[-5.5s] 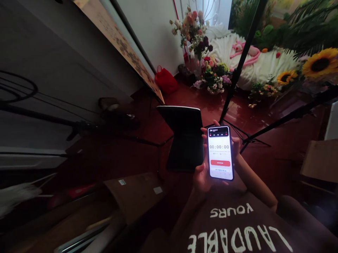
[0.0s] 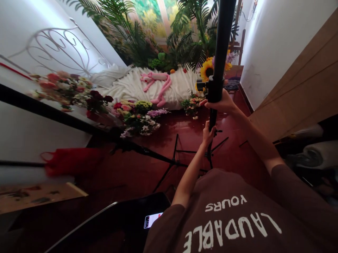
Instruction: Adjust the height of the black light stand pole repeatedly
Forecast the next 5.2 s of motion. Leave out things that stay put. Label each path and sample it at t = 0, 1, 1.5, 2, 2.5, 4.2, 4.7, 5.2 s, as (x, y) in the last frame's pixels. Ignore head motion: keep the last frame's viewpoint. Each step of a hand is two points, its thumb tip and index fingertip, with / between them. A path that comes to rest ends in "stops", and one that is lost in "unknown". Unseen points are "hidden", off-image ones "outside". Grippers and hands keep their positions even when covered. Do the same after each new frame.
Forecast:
black light stand pole: (214, 98) (214, 105) (215, 105) (215, 106) (216, 119) (170, 145) stops
black light stand pole: (103, 135) (103, 135) (103, 135) (103, 135) (103, 135) (91, 140) (86, 133) (103, 131)
left hand: (216, 125)/(214, 125) (216, 125)/(215, 124) (215, 126)/(215, 126) (215, 126)/(215, 127) (212, 140)/(209, 135) unknown
right hand: (203, 100)/(203, 97) (219, 125)/(223, 133) (219, 132)/(221, 134) (219, 127)/(222, 132) (214, 142)/(218, 143) (118, 158)/(122, 145) (86, 134)/(86, 123) (113, 147)/(122, 137)

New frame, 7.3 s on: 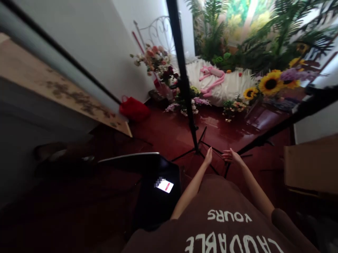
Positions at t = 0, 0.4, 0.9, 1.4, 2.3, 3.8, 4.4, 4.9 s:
black light stand pole: (280, 127) (283, 119) (279, 118) (278, 116) (279, 116) (280, 120) (282, 120) (281, 126)
right hand: (229, 148)/(225, 153) (282, 141)/(280, 150) (274, 145)/(272, 146) (272, 145)/(274, 145) (296, 130)/(311, 116) (275, 139)/(274, 146) (272, 139)/(273, 147) (260, 144)/(256, 150)

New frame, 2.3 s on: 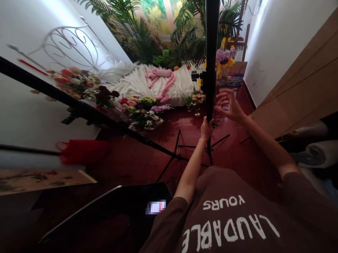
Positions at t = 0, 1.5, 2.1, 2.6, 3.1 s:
black light stand pole: (210, 98) (210, 103) (210, 102) (212, 108) (212, 108)
left hand: (212, 119)/(210, 117) (214, 122)/(210, 119) (213, 121)/(210, 119) (180, 139)/(183, 139) (124, 137)/(136, 134)
right hand: (213, 109)/(218, 93) (216, 119)/(217, 126) (214, 121)/(218, 127) (210, 128)/(208, 135) (150, 143)/(146, 148)

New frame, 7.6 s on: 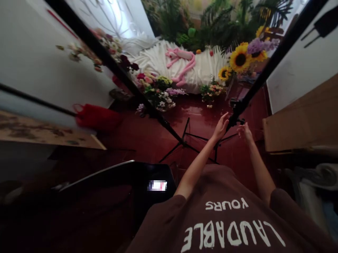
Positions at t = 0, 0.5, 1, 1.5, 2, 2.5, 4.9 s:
black light stand pole: (244, 104) (243, 96) (242, 98) (243, 100) (249, 91) (243, 98) (242, 111)
left hand: (227, 121)/(228, 115) (236, 117)/(233, 113) stops
right hand: (246, 119)/(241, 126) (242, 125)/(246, 123) (247, 119)/(245, 121) (229, 107)/(231, 112) (242, 81)/(239, 88) (244, 129)/(245, 125) (172, 124)/(168, 129)

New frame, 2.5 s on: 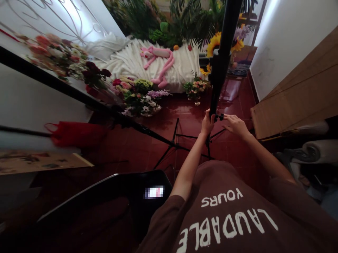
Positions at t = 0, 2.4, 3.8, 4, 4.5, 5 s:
black light stand pole: (216, 93) (216, 106) stops
black light stand pole: (106, 110) (108, 114) (105, 111) (97, 99) (113, 103) (115, 106)
right hand: (222, 124)/(223, 119) (149, 130)/(144, 137) (110, 122)/(110, 115) (66, 104)/(73, 96) (98, 114)/(108, 109) unknown

